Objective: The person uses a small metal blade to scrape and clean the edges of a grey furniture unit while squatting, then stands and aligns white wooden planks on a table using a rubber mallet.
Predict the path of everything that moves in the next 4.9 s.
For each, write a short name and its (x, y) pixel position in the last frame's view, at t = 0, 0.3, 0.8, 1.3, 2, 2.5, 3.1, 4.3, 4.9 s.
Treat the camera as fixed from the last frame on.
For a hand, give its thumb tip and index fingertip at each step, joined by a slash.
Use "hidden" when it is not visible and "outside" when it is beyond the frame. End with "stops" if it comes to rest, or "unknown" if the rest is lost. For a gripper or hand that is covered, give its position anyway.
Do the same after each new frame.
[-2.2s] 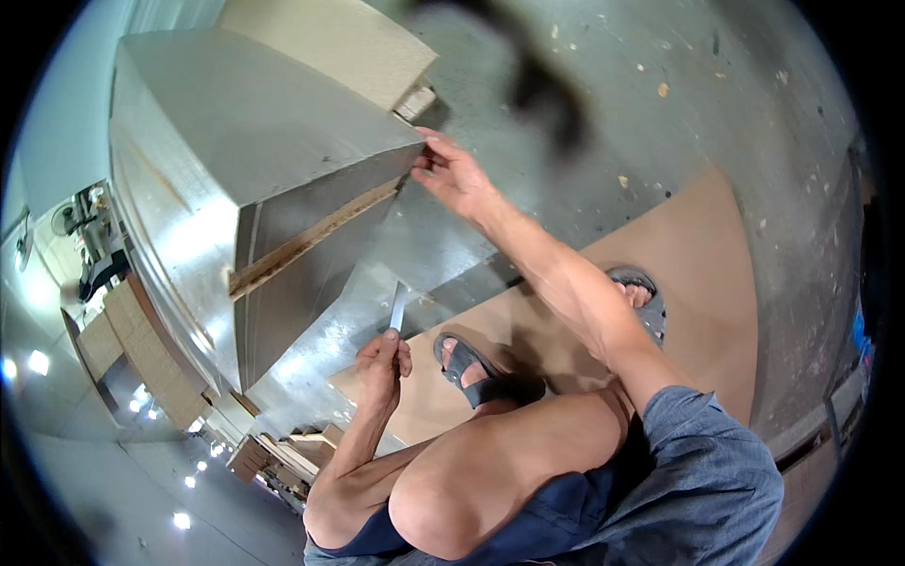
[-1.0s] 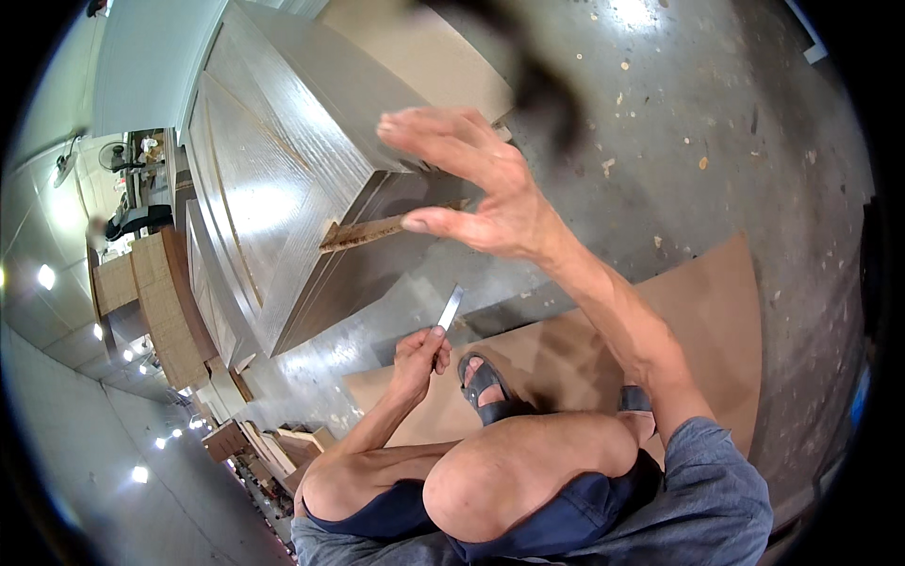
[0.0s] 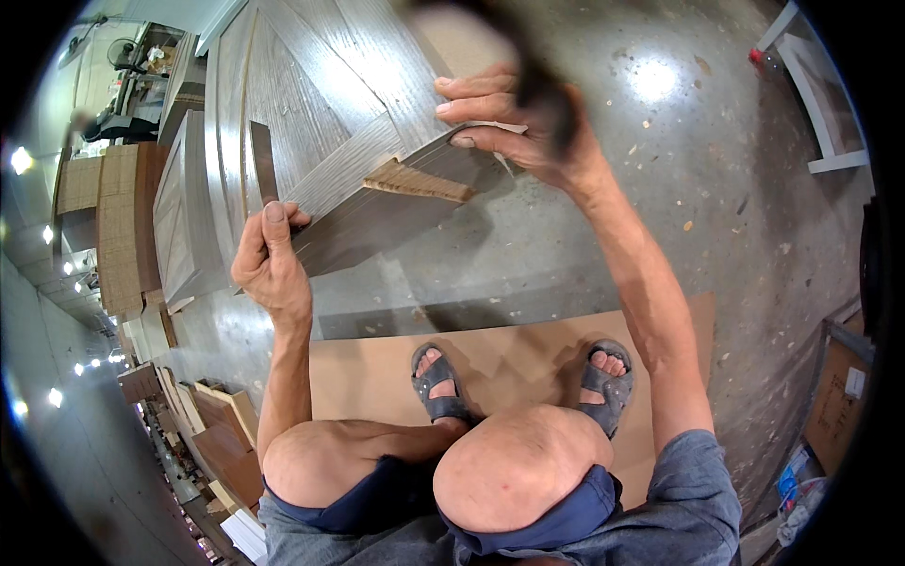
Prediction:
small metal utility blade: (264, 168) (271, 168) (475, 160) (462, 142) (464, 145) (474, 154) (465, 154) (476, 160) (491, 172)
left hand: (274, 208)/(294, 206) (281, 211)/(308, 215) (438, 191)/(444, 211) (427, 172)/(421, 127) (436, 170)/(422, 123) unknown
right hand: (463, 135)/(446, 109) (483, 124)/(474, 104) (497, 128)/(492, 170) (482, 104)/(486, 163) (483, 107)/(479, 158) (485, 106)/(497, 156) (485, 116)/(487, 167) (483, 122)/(493, 164) (509, 141)/(510, 188)

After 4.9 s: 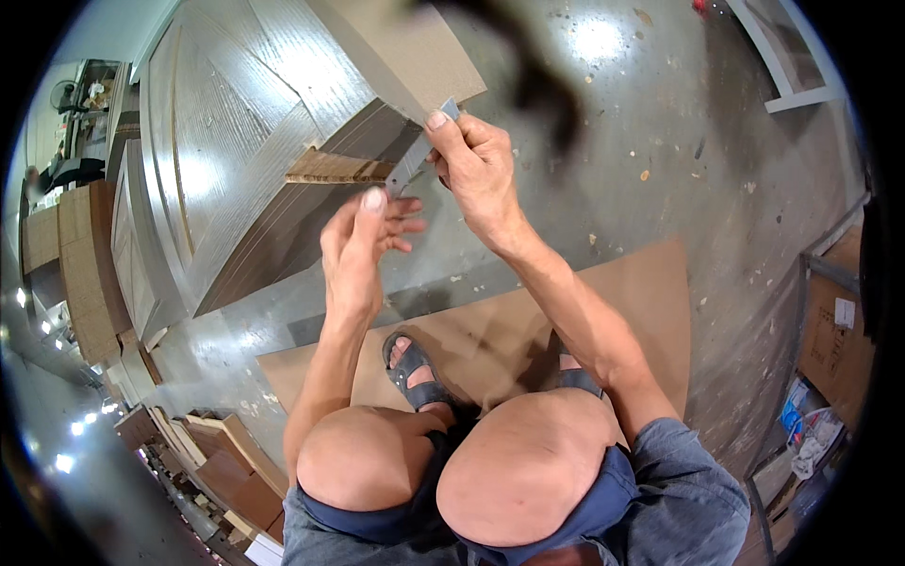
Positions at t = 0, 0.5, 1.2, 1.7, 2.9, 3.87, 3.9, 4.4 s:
small metal utility blade: (420, 149) (400, 136) (422, 149) (401, 135) (432, 154) (422, 152) (418, 150) (426, 152)
left hand: (376, 195)/(397, 195) (374, 157)/(391, 177) (414, 179)/(434, 198) (384, 164)/(405, 194) (415, 170)/(422, 198) (408, 171)/(421, 198) (408, 172)/(422, 198) (414, 167)/(423, 192)
right hand: (434, 113)/(444, 161) (417, 104)/(423, 145) (430, 98)/(442, 143) (415, 90)/(428, 137) (441, 125)/(454, 160) (432, 114)/(446, 151) (428, 108)/(443, 147) (441, 126)/(451, 153)

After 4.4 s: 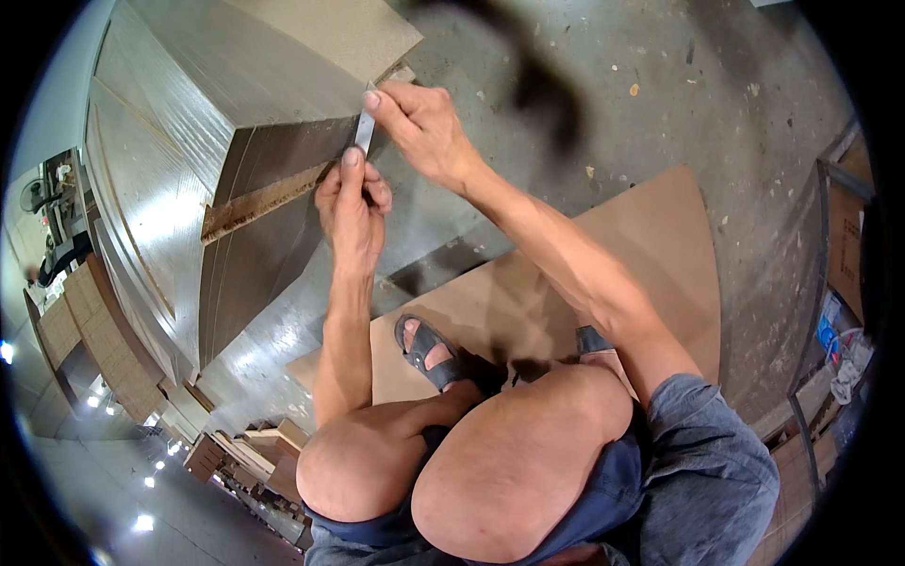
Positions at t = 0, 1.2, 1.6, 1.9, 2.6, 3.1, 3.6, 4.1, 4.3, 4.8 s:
small metal utility blade: (365, 130) (373, 133) (411, 171) (375, 236) (396, 245) (401, 242) (413, 235) (425, 229) stops
left hand: (357, 151)/(377, 174) (362, 156)/(382, 177) (397, 185)/(409, 206) (369, 252)/(381, 266) (390, 253)/(403, 266) (396, 249)/(410, 264) (402, 246)/(416, 258) (417, 241)/(431, 259) stops
right hand: (370, 98)/(395, 121) (375, 101)/(398, 124) (419, 148)/(425, 152) (399, 148)/(379, 105) (384, 195)/(360, 116) (361, 191)/(335, 113) (358, 241)/(307, 190) (257, 151)/(211, 131) (259, 142)/(218, 128) (261, 133)/(226, 121)

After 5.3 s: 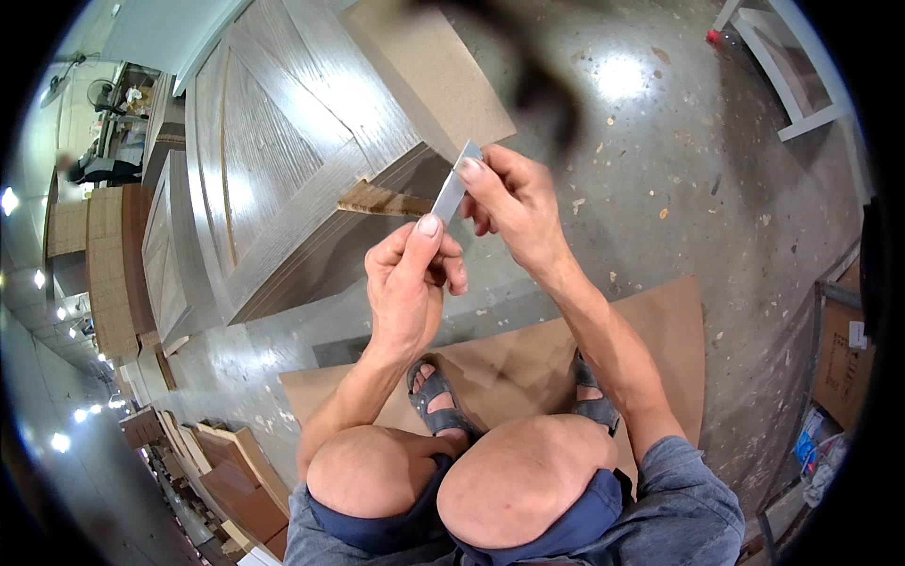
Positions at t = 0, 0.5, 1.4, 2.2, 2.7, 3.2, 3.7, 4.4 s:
small metal utility blade: (451, 194) (438, 169) (427, 168) (447, 177) (431, 173) (427, 168) (420, 278) (431, 303)
left hand: (424, 221)/(451, 250) (424, 195)/(454, 222) (406, 199)/(428, 234) (440, 206)/(466, 234) (403, 196)/(422, 223) (400, 189)/(421, 219) (403, 292)/(411, 306) (414, 314)/(423, 330)
right hand: (470, 161)/(465, 189) (439, 126)/(449, 162) (444, 134)/(462, 177) (451, 138)/(459, 174) (451, 149)/(463, 178) (456, 143)/(474, 176) (448, 174)/(450, 122) (444, 182)/(444, 130)

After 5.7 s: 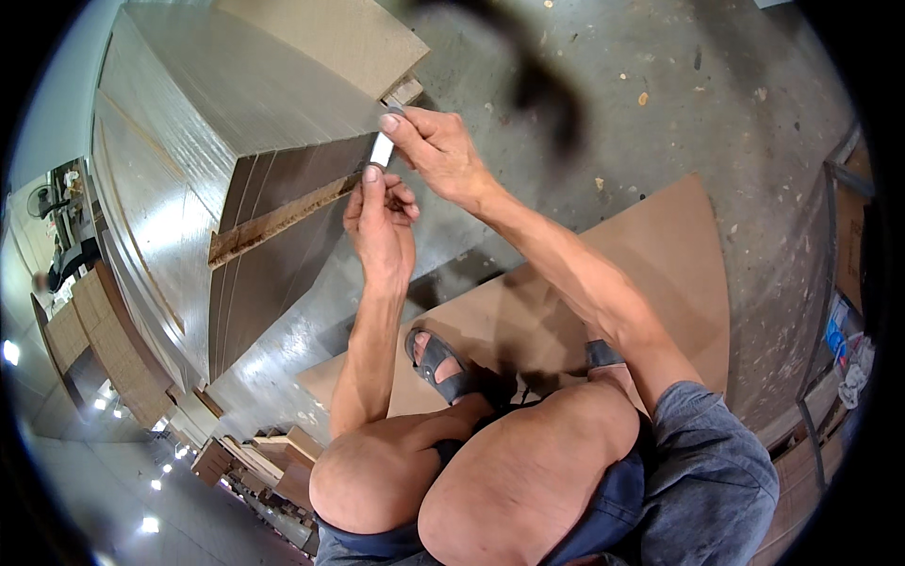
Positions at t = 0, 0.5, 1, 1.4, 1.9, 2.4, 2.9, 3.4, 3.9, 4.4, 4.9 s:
small metal utility blade: (383, 147) (382, 144) (394, 138) (398, 139) (412, 147) (414, 154) (421, 160) (401, 147) (393, 142) (411, 137) (415, 156)
left hand: (368, 171)/(388, 180) (364, 166)/(387, 180) (382, 162)/(403, 176) (388, 161)/(408, 176) (398, 162)/(412, 166) (403, 168)/(416, 174) (418, 182)/(437, 189) (395, 163)/(425, 178) (383, 158)/(403, 187) (401, 154)/(417, 176) (409, 168)/(430, 183)
right hand: (385, 120)/(408, 150) (389, 115)/(409, 145) (398, 110)/(414, 136) (401, 111)/(420, 141) (420, 124)/(430, 150) (422, 130)/(434, 157) (416, 131)/(443, 154) (393, 122)/(425, 145) (399, 117)/(424, 139) (410, 115)/(430, 138) (409, 133)/(422, 150)

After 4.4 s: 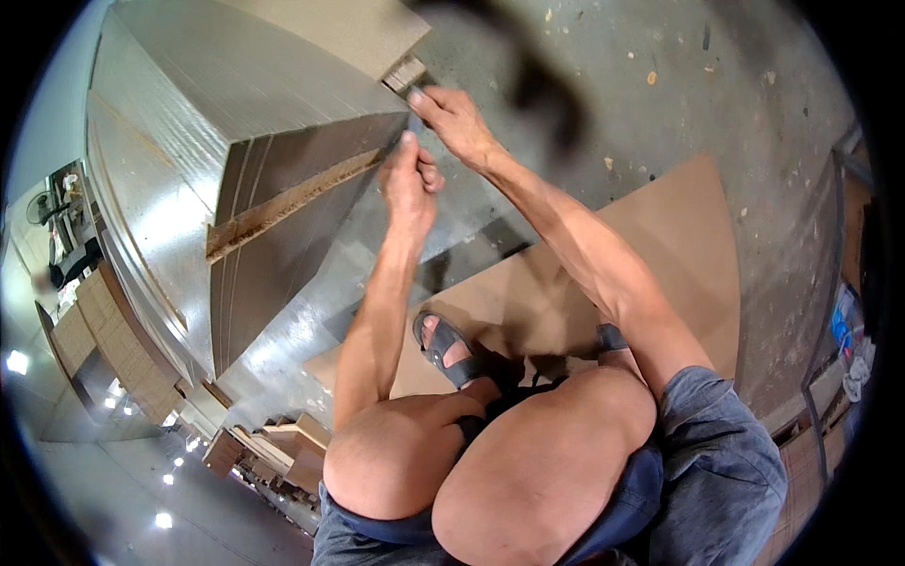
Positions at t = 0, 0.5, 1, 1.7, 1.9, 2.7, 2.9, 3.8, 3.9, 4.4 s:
small metal utility blade: (414, 119) (419, 139) (399, 257) (408, 238) (411, 170) (420, 129) (423, 123) (413, 213) (415, 225) (413, 191)
left hand: (405, 137)/(422, 158) (414, 151)/(435, 165) (396, 271)/(415, 282) (404, 258)/(425, 271) (405, 192)/(426, 206) (418, 150)/(437, 163) (419, 145)/(441, 154) (403, 231)/(420, 244) (408, 243)/(424, 257) (406, 215)/(426, 227)
right hand: (413, 97)/(434, 120) (412, 116)/(426, 133) (435, 195)/(413, 164) (414, 110)/(411, 128) (432, 121)/(434, 155) (418, 103)/(429, 123) (419, 101)/(428, 114) (405, 103)/(400, 118) (402, 108)/(399, 114) (429, 117)/(423, 143)

